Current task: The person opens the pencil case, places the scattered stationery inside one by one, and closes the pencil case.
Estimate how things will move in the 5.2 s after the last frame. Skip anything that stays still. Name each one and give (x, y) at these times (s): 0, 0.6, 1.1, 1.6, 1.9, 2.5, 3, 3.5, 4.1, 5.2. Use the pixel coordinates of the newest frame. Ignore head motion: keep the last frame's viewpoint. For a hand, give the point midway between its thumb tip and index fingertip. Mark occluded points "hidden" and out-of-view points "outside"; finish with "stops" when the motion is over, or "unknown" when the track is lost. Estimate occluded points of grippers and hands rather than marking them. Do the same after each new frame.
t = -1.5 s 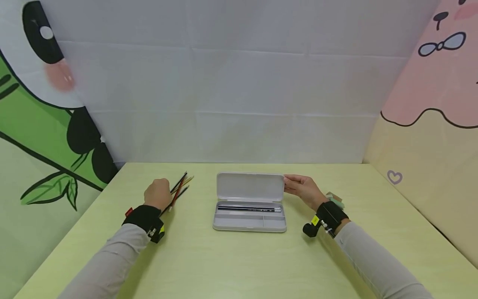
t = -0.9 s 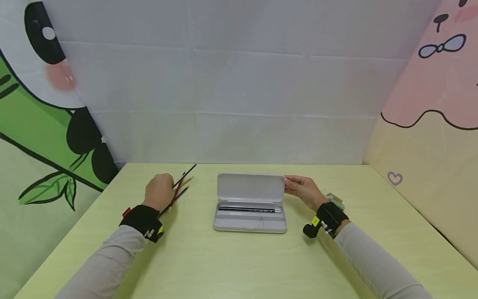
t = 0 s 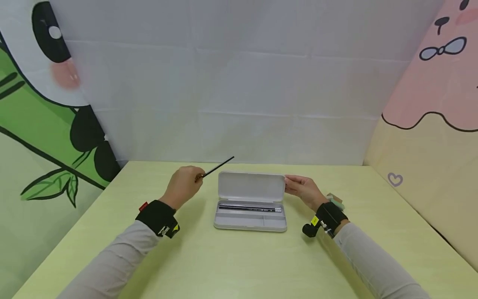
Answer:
black pencil: (213, 169) (241, 188) (256, 198) (255, 204) (252, 204) (253, 209) (253, 211) (253, 213) (249, 212) (249, 212)
left hand: (197, 177) (224, 193) (238, 201) (238, 206) (237, 207) (235, 209) (236, 210) (237, 212) (229, 201) (170, 190)

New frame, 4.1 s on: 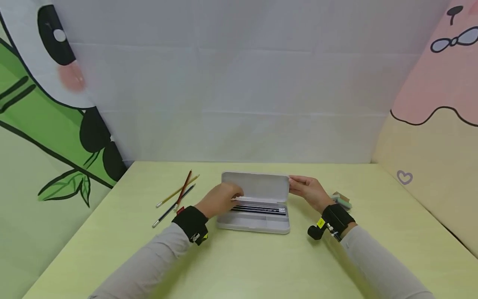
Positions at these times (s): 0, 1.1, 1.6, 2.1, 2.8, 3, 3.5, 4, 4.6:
red pencil: (183, 190) (183, 190) (186, 181) (213, 168) (239, 179) (246, 181) (256, 190) (256, 196) (256, 207)
left hand: (234, 200) (177, 189) (178, 188) (202, 175) (226, 186) (232, 189) (241, 195) (240, 200) (241, 208)

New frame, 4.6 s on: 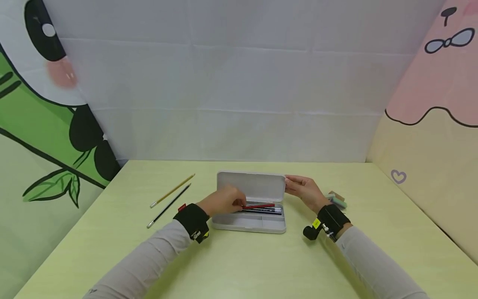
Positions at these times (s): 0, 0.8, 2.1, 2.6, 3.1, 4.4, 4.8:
dark blue pencil: (169, 206) (169, 206) (169, 206) (174, 199) (188, 190) (254, 177) (251, 187)
left hand: (237, 208) (237, 211) (174, 197) (162, 200) (175, 198) (231, 188) (235, 194)

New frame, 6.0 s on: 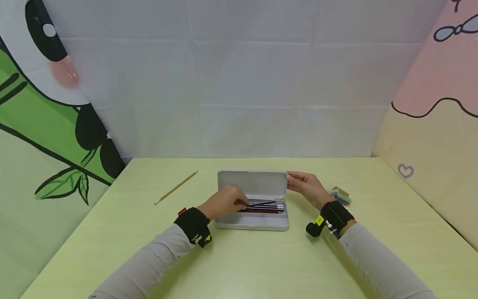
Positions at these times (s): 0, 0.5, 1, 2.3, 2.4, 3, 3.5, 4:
yellow pencil: (176, 188) (176, 188) (176, 188) (178, 187) (179, 186) (191, 168) (215, 166) hidden
left hand: (241, 207) (241, 209) (240, 211) (167, 189) (167, 190) (179, 174) (201, 172) unknown

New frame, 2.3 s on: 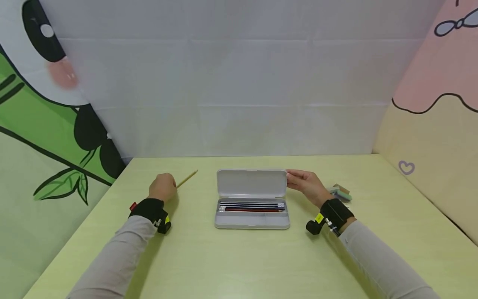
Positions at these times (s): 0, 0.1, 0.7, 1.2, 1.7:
yellow pencil: (178, 186) (178, 186) (190, 166) (214, 163) hidden
left hand: (167, 189) (167, 189) (179, 173) (201, 171) unknown

